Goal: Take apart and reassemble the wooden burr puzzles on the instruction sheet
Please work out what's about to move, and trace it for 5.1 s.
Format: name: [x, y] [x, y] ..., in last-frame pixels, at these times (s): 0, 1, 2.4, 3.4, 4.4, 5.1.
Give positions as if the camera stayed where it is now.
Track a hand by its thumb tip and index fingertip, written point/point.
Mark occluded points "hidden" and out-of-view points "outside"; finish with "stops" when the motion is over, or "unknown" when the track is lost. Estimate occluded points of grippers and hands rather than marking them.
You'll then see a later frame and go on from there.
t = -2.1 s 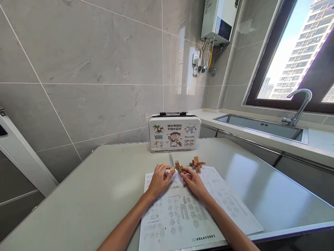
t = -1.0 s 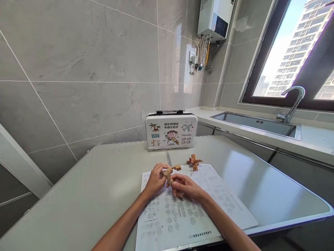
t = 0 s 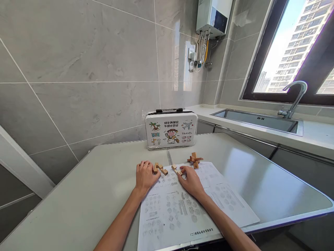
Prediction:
light wooden block burr puzzle: [161, 169] [168, 172] [154, 168] [151, 168] [149, 172] [149, 172]
brown flat-slat wooden burr puzzle: [195, 160] [195, 160] [195, 160] [194, 159] [176, 174] [172, 175]
left hand: [157, 170]/[154, 173] [172, 181]/[168, 164] [159, 173]/[157, 163] [158, 174]/[155, 163] [177, 186]/[174, 165] [176, 186]/[173, 167]
right hand: [180, 174]/[182, 175] [177, 175]/[180, 176] [187, 162]/[186, 166] [189, 163]/[192, 155] [181, 169]/[185, 177] [178, 170]/[178, 173]

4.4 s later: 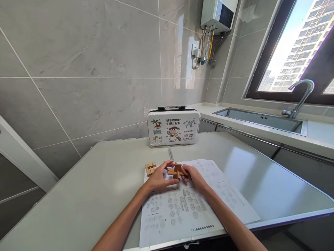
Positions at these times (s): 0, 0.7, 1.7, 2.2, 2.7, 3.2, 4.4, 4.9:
brown flat-slat wooden burr puzzle: [177, 171] [173, 172] [175, 173] [176, 166] [177, 165] [182, 158] [178, 162] [176, 166]
left hand: [179, 182]/[175, 162] [178, 183]/[174, 164] [180, 184]/[176, 163] [179, 176]/[172, 155] [178, 173]/[181, 167] [174, 166]/[174, 163] [170, 168]/[169, 168] [169, 160]/[169, 170]
right hand: [183, 166]/[187, 174] [180, 167]/[180, 170] [180, 166]/[179, 171] [182, 164]/[184, 169] [183, 163]/[182, 167] [190, 159]/[189, 162] [184, 162]/[183, 165] [183, 163]/[181, 168]

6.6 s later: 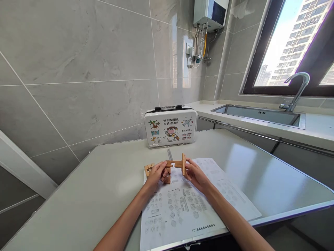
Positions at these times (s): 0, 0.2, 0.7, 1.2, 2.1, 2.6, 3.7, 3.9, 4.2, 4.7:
brown flat-slat wooden burr puzzle: [177, 165] [177, 165] [170, 173] [169, 175] [167, 176] [165, 176] [164, 171] stops
left hand: [168, 161]/[165, 171] [167, 161]/[165, 169] [155, 158]/[157, 167] [160, 165]/[161, 168] [164, 167]/[164, 167] [155, 167]/[158, 166] [162, 182]/[160, 163] [163, 180]/[160, 162] [160, 171]/[156, 159] [157, 166]/[151, 164]
right hand: [184, 164]/[183, 162] [183, 164]/[182, 162] [178, 168]/[178, 165] [177, 172]/[177, 167] [175, 178]/[173, 175] [172, 182]/[171, 176] [175, 176]/[169, 174] stops

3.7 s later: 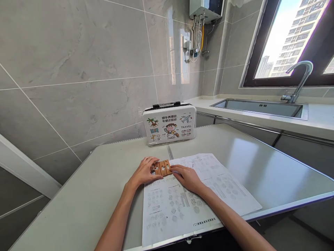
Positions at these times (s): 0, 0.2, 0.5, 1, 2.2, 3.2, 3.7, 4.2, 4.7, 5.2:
light wooden block burr puzzle: [153, 169] [153, 168] [152, 166] [149, 165] [177, 179] [176, 172] [183, 170] [184, 168] [178, 165] [177, 169]
brown flat-slat wooden burr puzzle: [163, 168] [164, 168] [164, 168] [164, 169] [157, 165] stops
left hand: [163, 179]/[160, 161] [163, 177]/[160, 160] [160, 168]/[156, 157] [157, 164]/[152, 162] [189, 189]/[183, 169] [175, 170]/[177, 168] [166, 158]/[167, 165] [167, 158]/[168, 166] [173, 164]/[173, 167] [185, 177]/[179, 170]
right hand: [175, 173]/[169, 171] [175, 173]/[169, 170] [175, 173]/[169, 170] [175, 173]/[169, 170] [173, 174]/[170, 175] [178, 159]/[177, 167] [181, 158]/[181, 164] [184, 156]/[182, 161] [182, 158]/[181, 159] [178, 163]/[178, 160]

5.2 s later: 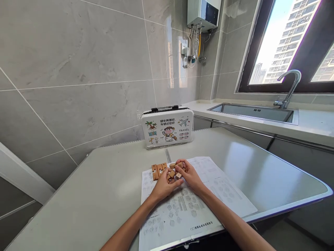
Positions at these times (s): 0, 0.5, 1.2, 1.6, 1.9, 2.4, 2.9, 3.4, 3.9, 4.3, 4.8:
light wooden block burr puzzle: [175, 172] [175, 169] [178, 171] [177, 172] [172, 168] [170, 165] [169, 165] [171, 165] [172, 166] [164, 162] [168, 165]
left hand: [183, 180]/[177, 173] [175, 170]/[171, 174] [165, 163]/[160, 172] [170, 166]/[168, 171] [164, 161]/[166, 166] [171, 169]/[170, 170] [173, 168]/[175, 172] [171, 167]/[174, 174] [173, 168]/[173, 171] [165, 163]/[169, 165] [165, 163]/[170, 169]
right hand: [176, 166]/[177, 164] [181, 161]/[179, 162] [183, 159]/[183, 172] [177, 163]/[176, 176] [177, 165]/[178, 173] [177, 165]/[175, 170] [175, 168]/[175, 168] [173, 171]/[177, 171] [171, 174]/[175, 173] [178, 167]/[178, 165] [181, 163]/[181, 159]

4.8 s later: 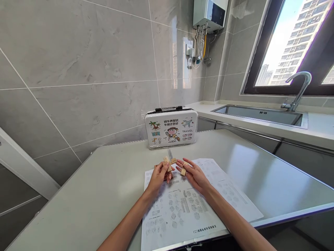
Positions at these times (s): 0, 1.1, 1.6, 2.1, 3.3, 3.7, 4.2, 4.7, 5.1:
light wooden block burr puzzle: [171, 165] [168, 166] [174, 171] [176, 173] [174, 173] [174, 175] [172, 174] [173, 174] [193, 158]
left hand: [169, 162]/[173, 170] [168, 162]/[169, 169] [171, 165]/[176, 169] [175, 169]/[180, 168] [183, 181]/[180, 172] [181, 181]/[178, 170] [179, 181]/[176, 166] [178, 180]/[177, 164] [174, 177]/[164, 160]
right hand: [184, 164]/[185, 160] [186, 160]/[182, 163] [182, 164]/[181, 171] [179, 167]/[177, 174] [177, 172]/[174, 169] [177, 171]/[175, 172] [176, 171]/[179, 174] [177, 171]/[182, 178] [193, 158]/[194, 165]

